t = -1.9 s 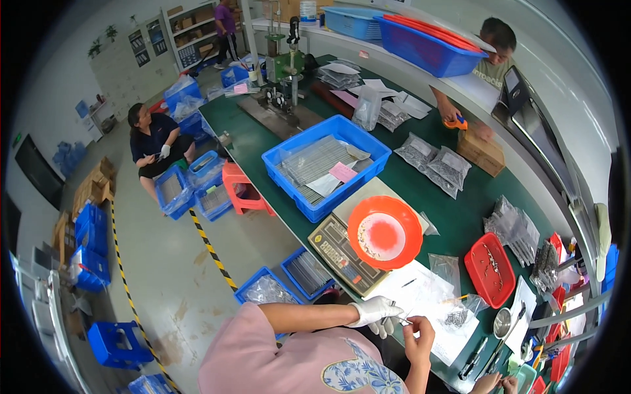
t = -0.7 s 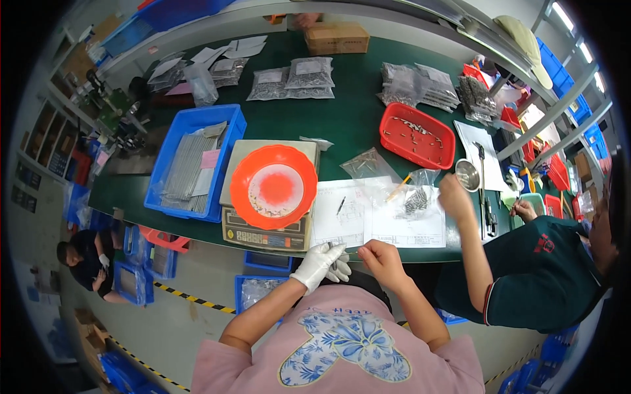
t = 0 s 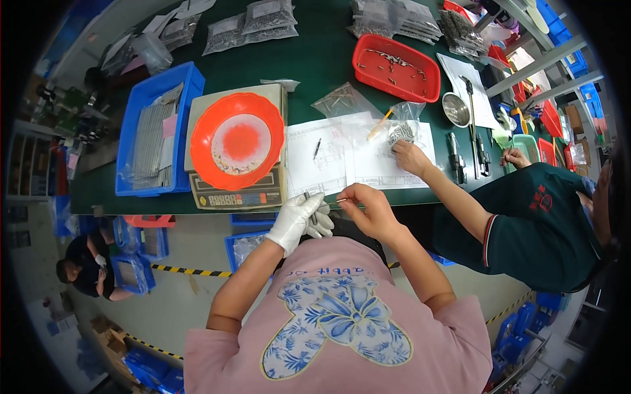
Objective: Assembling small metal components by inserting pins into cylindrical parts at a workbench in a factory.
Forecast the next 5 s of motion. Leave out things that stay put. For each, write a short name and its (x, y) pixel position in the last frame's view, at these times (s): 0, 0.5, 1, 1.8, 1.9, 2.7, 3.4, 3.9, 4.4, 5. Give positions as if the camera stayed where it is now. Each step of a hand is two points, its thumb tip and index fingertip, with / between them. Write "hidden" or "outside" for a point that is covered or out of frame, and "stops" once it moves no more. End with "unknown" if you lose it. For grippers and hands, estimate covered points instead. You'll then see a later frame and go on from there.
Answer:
T-handled metal pin tool: (310, 204) (309, 202) (309, 200) (306, 201) (304, 202) (282, 214) (279, 213) (285, 206) (296, 207) (313, 207)
small metal cylindrical part: (342, 200) (340, 198) (343, 193) (347, 190) (351, 187) hidden hidden hidden hidden hidden
left hand: (321, 194)/(324, 208) (320, 191)/(323, 206) (321, 191)/(323, 204) (318, 189)/(320, 203) (317, 190)/(319, 205) (296, 206)/(299, 218) (288, 208)/(295, 218) (292, 203)/(298, 211) (297, 206)/(298, 210) (325, 207)/(329, 208)
right hand: (343, 203)/(345, 199) (344, 200)/(345, 197) (345, 201)/(347, 198) (348, 194)/(350, 191) (353, 189)/(355, 187) (385, 154)/(391, 160) (412, 80)/(419, 88) (397, 159)/(401, 159) (387, 170)/(390, 172) (352, 215)/(353, 207)

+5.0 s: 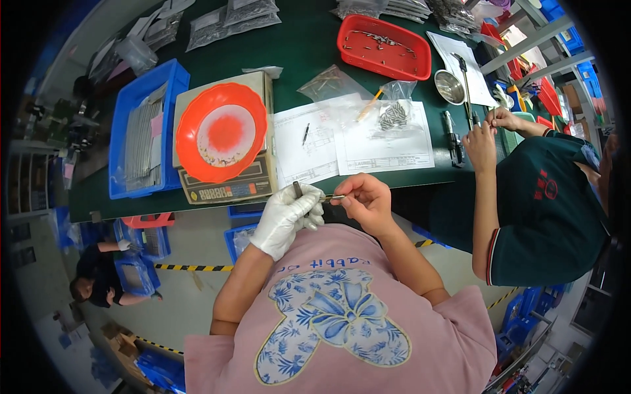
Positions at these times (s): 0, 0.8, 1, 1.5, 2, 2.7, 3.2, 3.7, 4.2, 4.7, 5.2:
T-handled metal pin tool: (300, 194) (293, 193) (294, 193) (298, 186) (306, 186) (295, 190) (292, 193) (297, 195) (289, 184) (301, 192) (310, 181)
small metal cylindrical part: (338, 197) (330, 194) (330, 195) (336, 191) (341, 193) (335, 195) (329, 200) (334, 205) (332, 194) (333, 193) (345, 184)
left hand: (313, 193)/(317, 194) (306, 189)/(312, 191) (306, 190)/(312, 193) (313, 184)/(319, 187) (320, 184)/(328, 187) (308, 186)/(317, 190) (305, 191)/(314, 195) (311, 195)/(318, 196) (304, 184)/(309, 186) (314, 200)/(318, 175) (312, 198)/(314, 167)
right hand: (342, 200)/(342, 191) (335, 196)/(339, 193) (333, 200)/(337, 194) (336, 194)/(341, 198) (346, 192)/(347, 198) (343, 197)/(345, 193) (335, 203)/(338, 198) (335, 208)/(340, 204) (332, 200)/(340, 196) (339, 192)/(352, 208) (345, 184)/(354, 201)

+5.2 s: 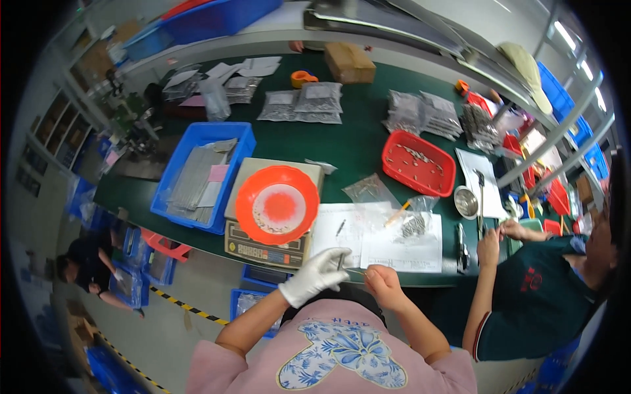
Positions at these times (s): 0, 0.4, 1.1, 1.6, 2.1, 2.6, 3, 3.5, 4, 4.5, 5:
T-handled metal pin tool: (341, 263) (339, 268) (343, 270) (346, 266) (347, 268) (343, 272) (344, 271) (338, 277) (340, 271) (341, 269) (339, 278)
left hand: (340, 276)/(347, 253) (344, 279)/(351, 267) (346, 276)/(355, 270) (346, 278)/(351, 258) (346, 282)/(354, 269) (345, 272)/(353, 263) (343, 273)/(347, 259) (344, 277)/(347, 264) (338, 273)/(340, 260) (342, 276)/(345, 271) (340, 269)/(344, 263)

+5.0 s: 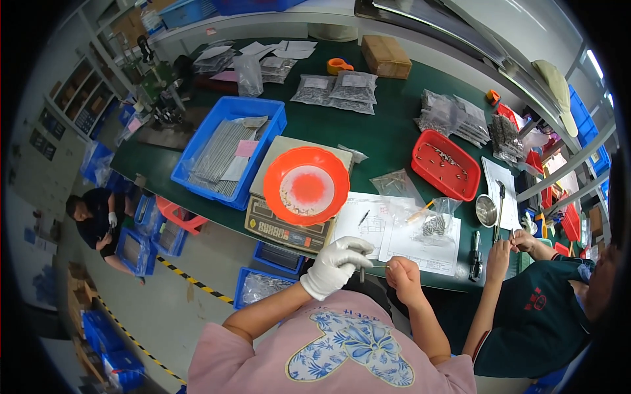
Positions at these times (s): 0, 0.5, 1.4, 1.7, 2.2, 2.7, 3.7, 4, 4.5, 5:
T-handled metal pin tool: (362, 268) (367, 258) (370, 263) (368, 266) (356, 267) (360, 262) (365, 252) (358, 249) (355, 251) (361, 260)
left hand: (364, 260)/(369, 254) (365, 264)/(370, 254) (370, 256)/(371, 251) (371, 267)/(374, 262) (365, 274)/(359, 283) (359, 252)/(368, 270) (376, 255)/(380, 242) (370, 251)/(372, 246) (366, 253)/(368, 247) (372, 263)/(369, 259)
right hand: (391, 262)/(392, 278) (394, 263)/(394, 278) (397, 266)/(396, 280) (392, 269)/(394, 280) (380, 278)/(386, 285) (382, 273)/(387, 280) (389, 267)/(394, 278) (386, 268)/(386, 270) (384, 266)/(383, 262) (388, 267)/(388, 266)

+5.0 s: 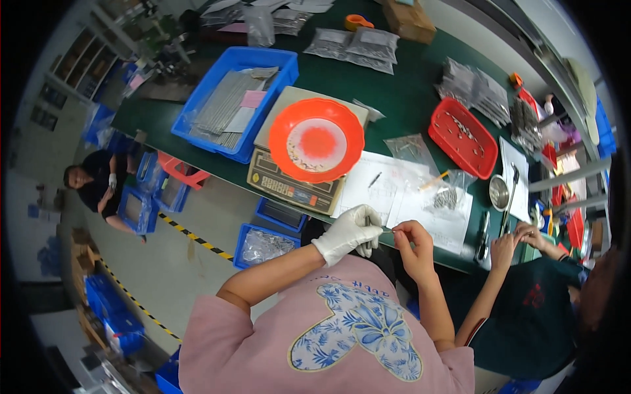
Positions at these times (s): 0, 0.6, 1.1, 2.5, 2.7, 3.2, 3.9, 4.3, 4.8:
T-handled metal pin tool: (369, 225) (370, 253) (368, 248) hidden hidden (352, 242) (341, 228) (310, 240) hidden
small metal cylindrical part: (393, 230) (396, 244) (392, 242) (387, 239) (383, 240) (381, 239) hidden hidden hidden
left hand: (380, 229)/(378, 224) (389, 246)/(387, 248) (389, 244)/(387, 244) (381, 244)/(380, 244) (376, 243)/(376, 243) (372, 239)/(371, 241) (351, 225)/(355, 225) (313, 236)/(321, 229) (317, 224)/(321, 228)
right hand: (397, 235)/(397, 234) (399, 247)/(398, 243) (396, 248)/(396, 243) (390, 242)/(389, 240) (387, 240)/(384, 241) (382, 244)/(385, 238) (395, 211)/(402, 215) (396, 201)/(402, 206) (452, 158)/(453, 167)

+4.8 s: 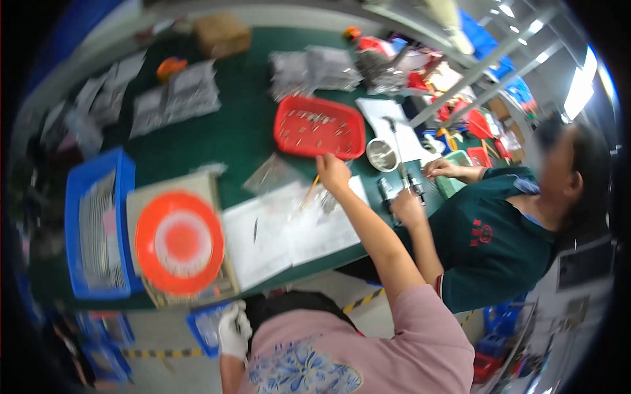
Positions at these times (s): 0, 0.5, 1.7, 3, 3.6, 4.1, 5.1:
T-handled metal pin tool: hidden hidden (218, 294) (266, 281) (266, 297) stops
small metal cylindrical part: hidden hidden hidden (313, 273) (305, 293) (304, 297) (298, 301)
left hand: (235, 307)/(241, 307) (238, 271)/(241, 294) (232, 293)/(233, 290) (271, 282)/(278, 271) (276, 299)/(283, 288) (273, 303)/(279, 293) (275, 301)/(282, 297)
right hand: (318, 159)/(325, 165) (242, 277)/(225, 282) (323, 228)/(326, 218) (319, 274)/(316, 269) (312, 292)/(309, 289) (306, 299)/(309, 297) (297, 305)/(304, 301)

